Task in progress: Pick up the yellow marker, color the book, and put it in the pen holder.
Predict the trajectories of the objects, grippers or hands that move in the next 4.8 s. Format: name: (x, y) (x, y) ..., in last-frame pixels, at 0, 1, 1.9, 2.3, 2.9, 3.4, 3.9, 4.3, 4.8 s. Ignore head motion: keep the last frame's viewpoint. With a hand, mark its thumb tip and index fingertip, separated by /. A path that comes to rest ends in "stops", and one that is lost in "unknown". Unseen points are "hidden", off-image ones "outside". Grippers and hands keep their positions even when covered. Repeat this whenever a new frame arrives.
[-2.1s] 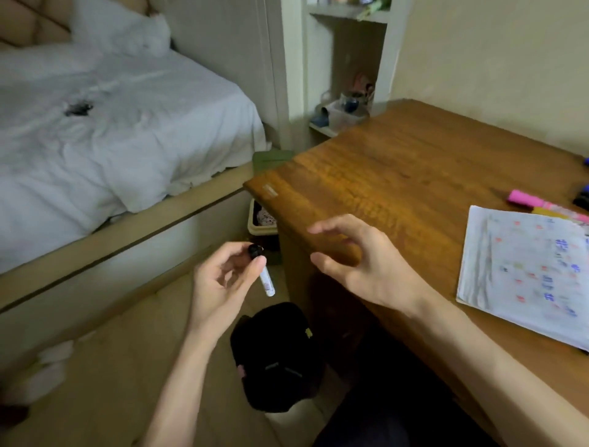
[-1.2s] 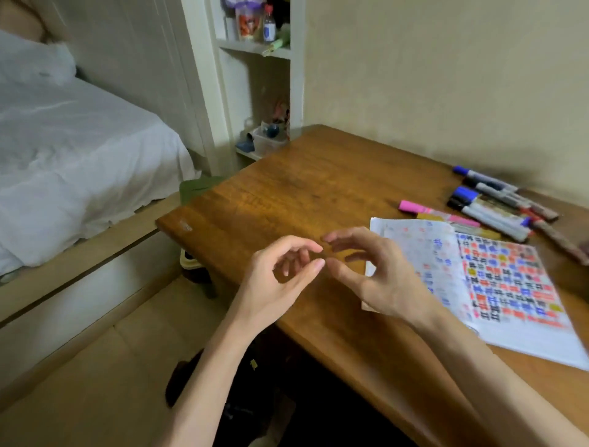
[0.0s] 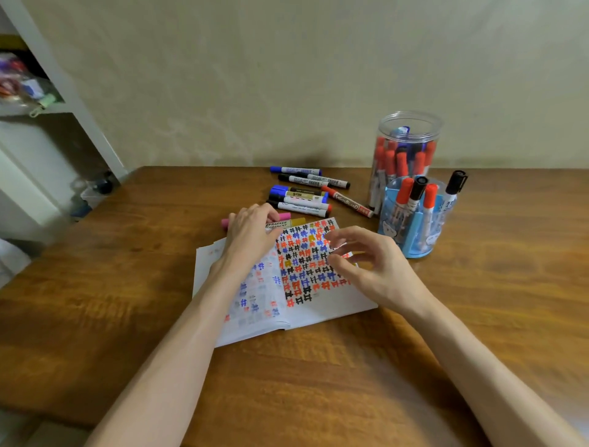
yellow marker: (281, 224) (336, 235) (379, 227) (356, 258) (354, 261) (356, 261) (357, 259) (366, 248) (337, 250)
left hand: (281, 226)/(277, 214) (312, 257)/(314, 237) (274, 254)/(281, 249) (290, 262)/(291, 246) (291, 261)/(291, 245) (290, 262)/(290, 246) (291, 262)/(290, 245) (294, 271)/(298, 248) (298, 269)/(301, 250)
right hand: (329, 254)/(327, 235) (345, 227)/(337, 229) (355, 222)/(354, 243) (331, 268)/(327, 273) (328, 275)/(326, 276) (329, 272)/(328, 276) (333, 268)/(328, 275) (341, 256)/(334, 259) (325, 256)/(321, 250)

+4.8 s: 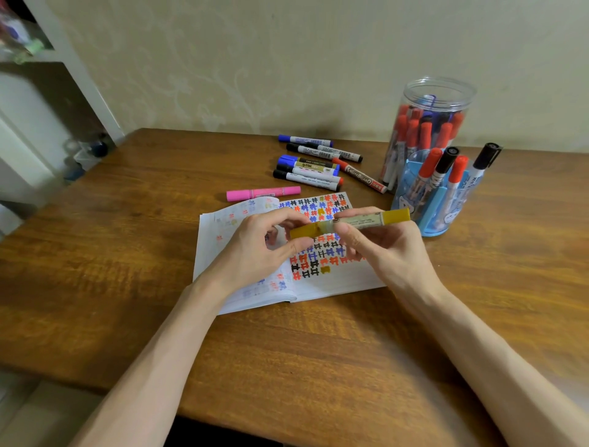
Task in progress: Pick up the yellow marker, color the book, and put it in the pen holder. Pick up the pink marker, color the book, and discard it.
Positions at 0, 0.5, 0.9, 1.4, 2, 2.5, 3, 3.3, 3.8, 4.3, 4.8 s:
yellow marker: (350, 224) (353, 225) (356, 206) (366, 170) (369, 157) (403, 144) (416, 160) stops
pink marker: (263, 193) (263, 193) (263, 193) (263, 193) (263, 193) (263, 193) (263, 193) (263, 193) (264, 186) (349, 200) (345, 208)
left hand: (311, 241)/(314, 221) (315, 235)/(320, 216) (325, 213)/(324, 201) (345, 167)/(344, 158) (348, 148)/(348, 142) (400, 132)/(388, 110) (358, 165)/(364, 147) (272, 187)/(274, 168) (235, 192)/(238, 183) (305, 215)/(311, 200) (307, 225)/(320, 218)
right hand: (341, 227)/(336, 221) (340, 232)/(336, 224) (360, 221)/(360, 204) (392, 211)/(400, 196) (436, 194)/(448, 211) (428, 199)/(440, 208) (400, 207)/(410, 206) (353, 218)/(362, 200) (325, 223)/(334, 205) (323, 201)/(323, 204) (320, 210)/(315, 215)

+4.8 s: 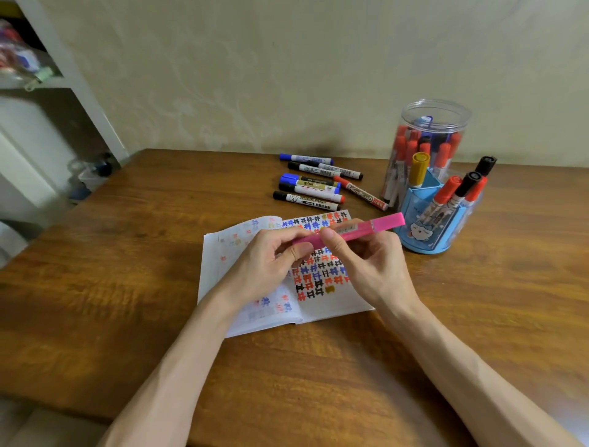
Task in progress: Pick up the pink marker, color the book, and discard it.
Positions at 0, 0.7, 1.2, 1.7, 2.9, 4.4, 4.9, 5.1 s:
pink marker: (350, 231) (374, 252) (376, 258) (374, 260) (351, 252) outside hidden hidden
left hand: (312, 245)/(324, 238) (309, 253)/(311, 235) (309, 254)/(310, 236) (309, 257)/(310, 239) (315, 260)/(318, 243) outside outside (56, 368)/(60, 347)
right hand: (324, 231)/(320, 236) (349, 259)/(349, 260) (348, 272)/(351, 268) (343, 272)/(347, 271) (342, 242)/(326, 248) (35, 384)/(21, 355) (44, 383)/(30, 356) (122, 339)/(111, 315)

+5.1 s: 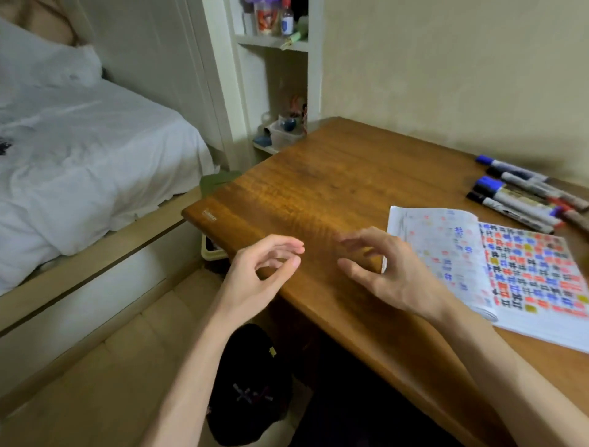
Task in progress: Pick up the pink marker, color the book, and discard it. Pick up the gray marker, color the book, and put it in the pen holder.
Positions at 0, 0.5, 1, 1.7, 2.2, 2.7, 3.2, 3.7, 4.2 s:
gray whiteboard marker with black cap: (506, 211) (506, 211) (506, 211) (500, 216) outside outside outside outside outside
open notebook with colored marks: (485, 269) (485, 269) (486, 275) (499, 275) (499, 275) (499, 275) (499, 275) (499, 275) (468, 261)
left hand: (297, 259)/(301, 246) (508, 259)/(515, 251) (531, 242)/(538, 229) (480, 208)/(483, 202) (552, 265)/(565, 248) (544, 272)/(556, 272) (564, 283)/(571, 282) (529, 281)/(540, 276) (497, 277)/(503, 271)
right hand: (341, 261)/(336, 239) (550, 289)/(547, 271) (569, 298)/(560, 276) outside outside outside outside outside outside/(579, 279)

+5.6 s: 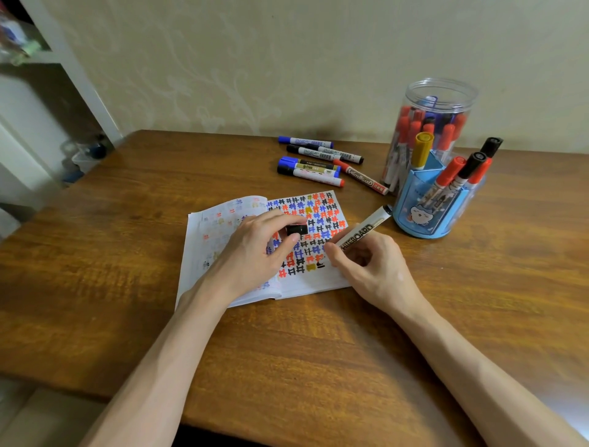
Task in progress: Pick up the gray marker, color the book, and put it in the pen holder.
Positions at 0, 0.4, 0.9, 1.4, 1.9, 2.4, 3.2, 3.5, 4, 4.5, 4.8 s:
gray whiteboard marker with black cap: (358, 232) (362, 229) (380, 220) (361, 227) (360, 230) (356, 209) (391, 181) (411, 168) (384, 153) (410, 163) (430, 147)
left hand: (297, 237)/(307, 217) (301, 243)/(308, 222) (305, 247)/(313, 227) (310, 248)/(315, 228) (310, 241)/(319, 221) (315, 224)/(323, 210) (352, 196)/(358, 176) (368, 187)/(374, 167) (344, 168)/(347, 151) (377, 153)/(384, 140) (414, 125)/(409, 116)
right hand: (326, 244)/(331, 247) (331, 239)/(335, 243) (349, 219)/(347, 222) (335, 234)/(335, 231) (344, 225)/(333, 234) (366, 225)/(375, 216) (433, 198)/(495, 180) (432, 196)/(499, 166) (422, 203)/(503, 157) (422, 203)/(501, 155) (423, 202)/(499, 154)

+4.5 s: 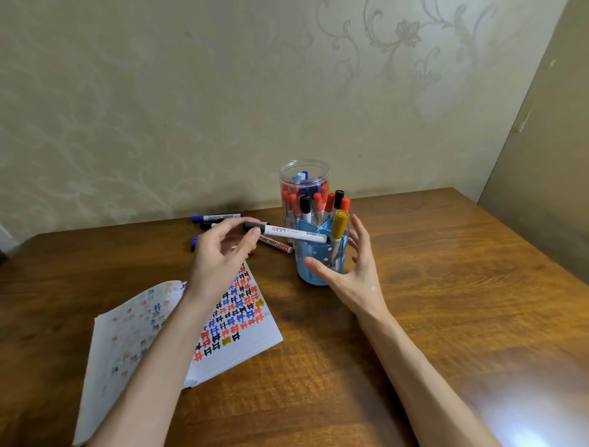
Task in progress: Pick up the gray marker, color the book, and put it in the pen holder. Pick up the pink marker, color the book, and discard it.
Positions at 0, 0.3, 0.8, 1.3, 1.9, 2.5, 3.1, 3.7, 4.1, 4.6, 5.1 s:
gray whiteboard marker with black cap: (285, 232) (297, 218) (327, 244) stops
white marker with red end and black cap: (218, 251) (218, 251) (218, 251) (218, 251) (219, 256) (241, 288) (260, 293) (262, 298) (265, 296) (265, 296) (239, 302)
left hand: (256, 230)/(259, 219) (277, 205)/(276, 197) (297, 227)/(292, 213) (205, 254)/(202, 239) (208, 258)/(210, 250) (225, 308)/(232, 296) (202, 301)/(209, 289) (208, 314)/(217, 292) (212, 317)/(215, 300) (214, 321)/(217, 303) (218, 323)/(223, 304)
right hand: (305, 261)/(353, 212) (305, 260)/(351, 211) (311, 252)/(356, 211) (251, 283)/(258, 258) (244, 285)/(251, 262) (239, 279)/(235, 293) (243, 296)/(249, 302) (245, 312)/(250, 312) (246, 311)/(252, 311) (247, 311)/(252, 313) (232, 307)/(234, 305)

